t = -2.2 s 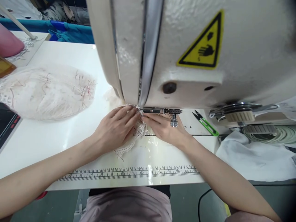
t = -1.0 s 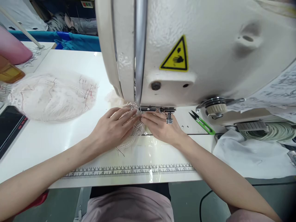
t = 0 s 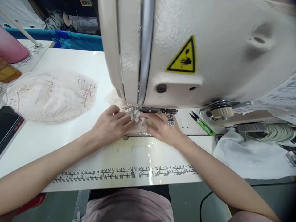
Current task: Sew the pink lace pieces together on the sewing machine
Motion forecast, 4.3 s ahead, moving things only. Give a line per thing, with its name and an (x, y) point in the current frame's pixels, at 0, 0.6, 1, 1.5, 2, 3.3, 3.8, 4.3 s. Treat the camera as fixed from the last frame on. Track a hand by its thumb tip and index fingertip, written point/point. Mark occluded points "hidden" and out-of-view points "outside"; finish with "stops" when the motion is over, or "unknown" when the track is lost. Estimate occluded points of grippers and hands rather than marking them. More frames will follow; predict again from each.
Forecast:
pale pink lace piece: (135, 120) (133, 119) (132, 118) (131, 116) (130, 113) (126, 106) (125, 105) (125, 103)
left hand: (127, 118)/(131, 123) (129, 124)/(142, 118) (130, 124)/(143, 117) (133, 124)/(143, 116) (130, 123)/(139, 117) (134, 122)/(136, 113) stops
right hand: (147, 122)/(142, 117) (147, 122)/(142, 124) (150, 121)/(144, 123) (148, 120)/(144, 120) unknown

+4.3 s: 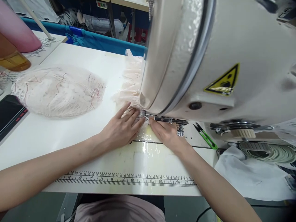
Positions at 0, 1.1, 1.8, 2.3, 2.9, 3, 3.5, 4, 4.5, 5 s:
pale pink lace piece: (132, 107) (136, 113) (138, 122) (138, 122) (139, 125) (140, 125) (139, 125) (137, 125) (138, 123) (136, 115)
left hand: (138, 128)/(143, 118) (134, 125)/(138, 123) (138, 132)/(132, 136) (138, 136)/(133, 138) (137, 135)/(145, 123) (137, 135)/(145, 123) (136, 133)/(146, 122) (137, 134)/(145, 121) (137, 133)/(146, 121) (138, 133)/(146, 126)
right hand: (154, 124)/(149, 120) (151, 129)/(147, 129) (143, 139)/(144, 141) (145, 138)/(142, 141) (145, 138)/(141, 138) (145, 138)/(141, 139) (145, 138)/(142, 140) (148, 135)/(143, 136) (152, 132)/(146, 133) (154, 129)/(148, 130)

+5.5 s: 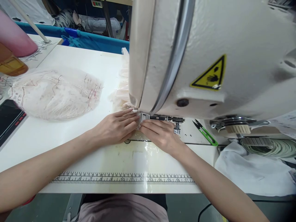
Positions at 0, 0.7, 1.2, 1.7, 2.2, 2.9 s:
pale pink lace piece: (130, 111) (128, 107) (127, 104) (127, 102) (127, 102) (128, 100)
left hand: (135, 127)/(137, 126) (134, 127)/(141, 120) (135, 127)/(143, 120) (136, 126)/(142, 120) (137, 125)/(141, 120) (136, 125)/(140, 117)
right hand: (148, 128)/(141, 129) (146, 130)/(143, 123) (148, 126)/(146, 120) (148, 126)/(146, 119) (146, 130)/(143, 120) (145, 129)/(144, 119)

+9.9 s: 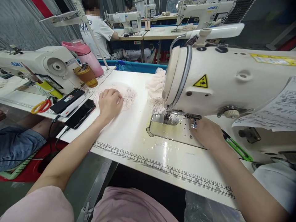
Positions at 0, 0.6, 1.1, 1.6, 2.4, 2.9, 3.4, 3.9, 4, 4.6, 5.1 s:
pale pink lace piece: (119, 97) (133, 123) (153, 164) (155, 147) (160, 137) (161, 137) (161, 135) (161, 126) (162, 124) (162, 123) (161, 122)
right hand: (192, 121)/(192, 123) (193, 122)/(191, 123) (196, 122)/(189, 116) (186, 126)/(178, 124) (176, 123)/(170, 120) (179, 127)/(169, 119) (181, 124)/(172, 121) (176, 135)/(170, 136) (172, 137)/(169, 135) (170, 135)/(169, 137) (171, 135)/(167, 134)

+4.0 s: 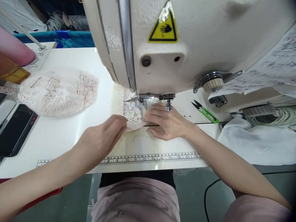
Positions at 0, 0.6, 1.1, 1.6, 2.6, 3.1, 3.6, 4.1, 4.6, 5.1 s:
pale pink lace piece: (134, 113) (134, 112) (133, 110) (133, 107) (128, 103) (127, 100) stops
left hand: (124, 129)/(127, 128) (141, 130)/(139, 126) (134, 123)/(136, 125) (134, 123)/(140, 120) (130, 119)/(135, 117) (129, 114)/(133, 112) (134, 116)/(140, 108) (136, 116)/(142, 108) (134, 117)/(139, 112) (130, 114)/(136, 110)
right hand: (149, 125)/(146, 123) (147, 124)/(146, 125) (147, 123)/(143, 122) (148, 120)/(143, 121) (144, 117)/(138, 119) (143, 116)/(138, 117) (146, 114)/(141, 114) (148, 111)/(143, 109) (147, 111)/(139, 110) (142, 112)/(137, 114)

